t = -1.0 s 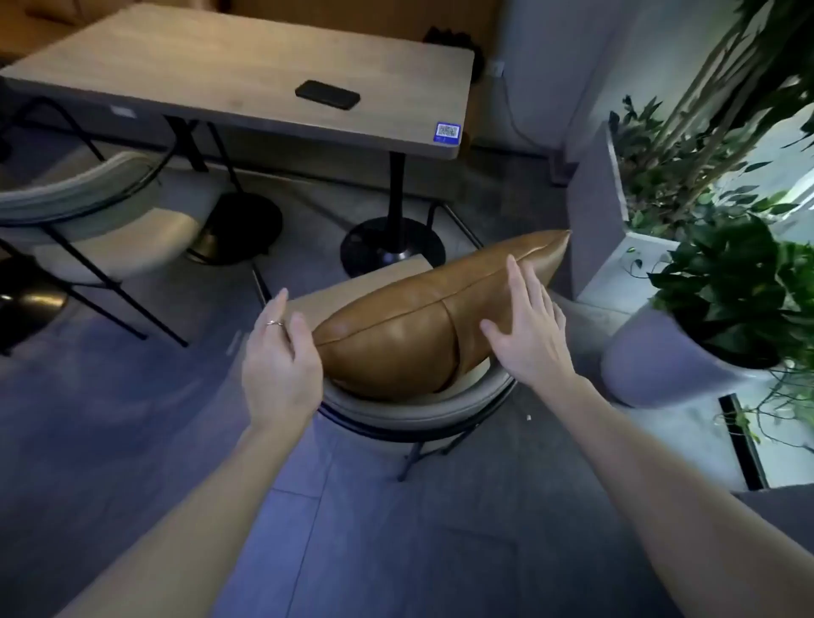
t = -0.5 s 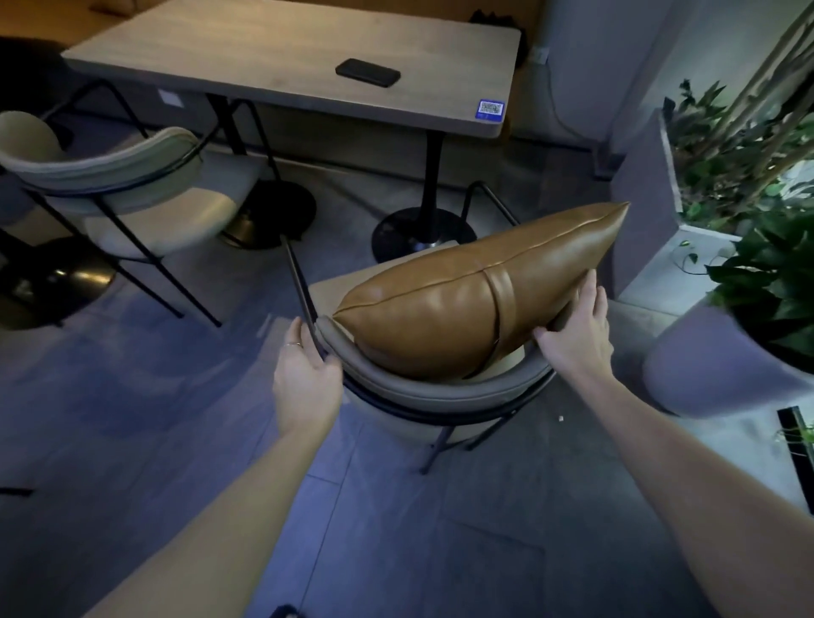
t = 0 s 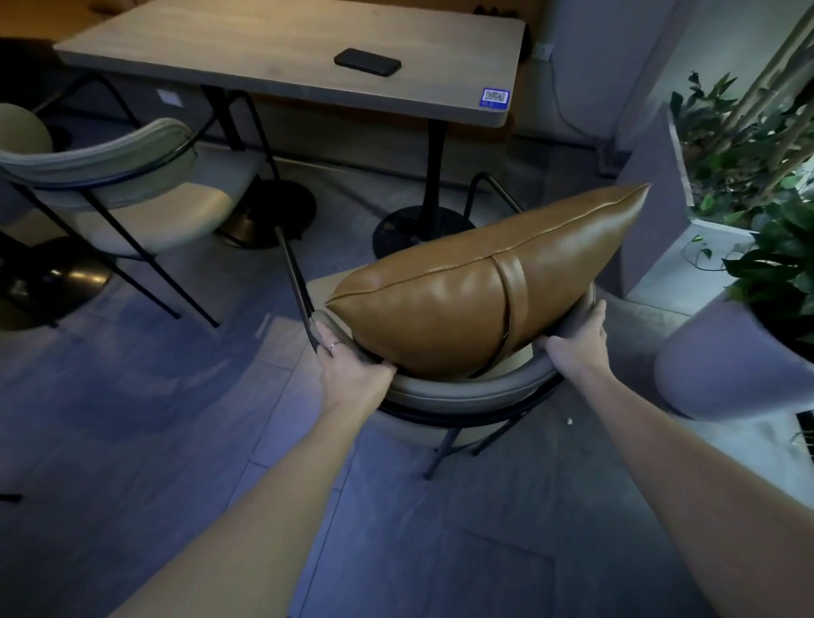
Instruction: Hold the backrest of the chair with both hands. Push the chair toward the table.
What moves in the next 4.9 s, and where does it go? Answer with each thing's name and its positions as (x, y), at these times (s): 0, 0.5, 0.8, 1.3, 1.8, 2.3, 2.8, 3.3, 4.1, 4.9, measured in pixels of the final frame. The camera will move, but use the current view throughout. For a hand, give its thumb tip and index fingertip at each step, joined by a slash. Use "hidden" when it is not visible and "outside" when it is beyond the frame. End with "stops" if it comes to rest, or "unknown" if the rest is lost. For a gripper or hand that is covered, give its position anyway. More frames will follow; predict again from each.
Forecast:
grey padded chair with black metal frame and brown cushion: (448, 392) (441, 392) (407, 380) (345, 367) (321, 366) (324, 366) (322, 345) (337, 345) (327, 292) (348, 247)
left hand: (391, 356)/(313, 315) (373, 358)/(342, 331) (320, 339)/(312, 315) (258, 301)/(245, 256) (254, 315)/(213, 265) (281, 334)/(239, 325) (277, 308)/(252, 302) (293, 308)/(269, 293) (290, 263)/(273, 250) (311, 214)/(295, 212)
right hand: (539, 342)/(604, 305) (533, 343)/(584, 316) (489, 342)/(548, 322) (417, 355)/(485, 345) (403, 334)/(477, 335) (378, 340)/(457, 342) (383, 329)/(431, 326) (412, 342)/(440, 330) (374, 273)/(435, 285) (394, 228)/(450, 244)

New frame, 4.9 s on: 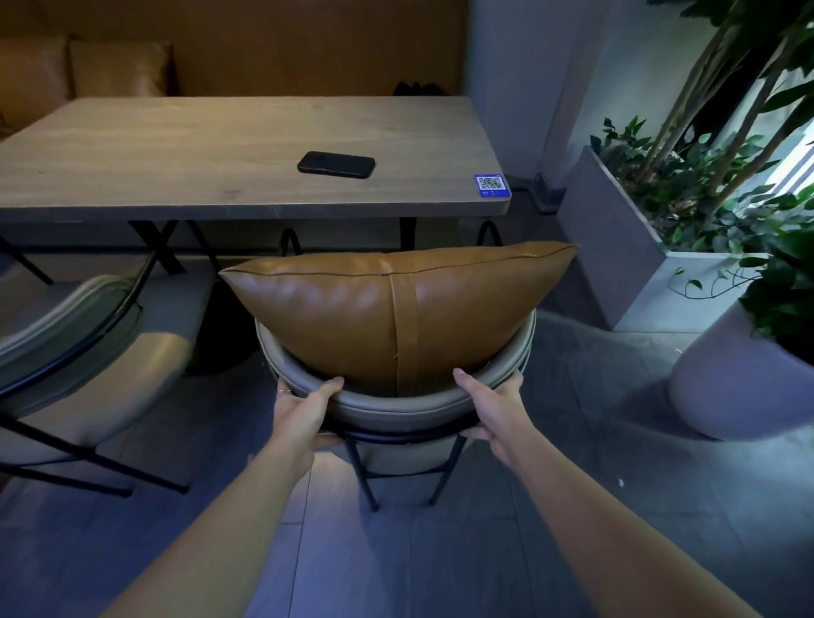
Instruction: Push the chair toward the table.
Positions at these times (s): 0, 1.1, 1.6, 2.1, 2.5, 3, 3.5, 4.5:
left hand: (344, 380)/(314, 374) (312, 364)/(303, 362) (313, 358)/(304, 355) (314, 364)/(301, 360) (310, 355)/(252, 340) (322, 370)/(289, 330) (323, 366)/(280, 321) (317, 354)/(279, 348)
right hand: (453, 371)/(510, 365) (470, 367)/(504, 362) (471, 364)/(511, 358) (470, 365)/(512, 358) (473, 353)/(519, 349) (475, 354)/(513, 339) (469, 359)/(528, 330) (462, 364)/(528, 329)

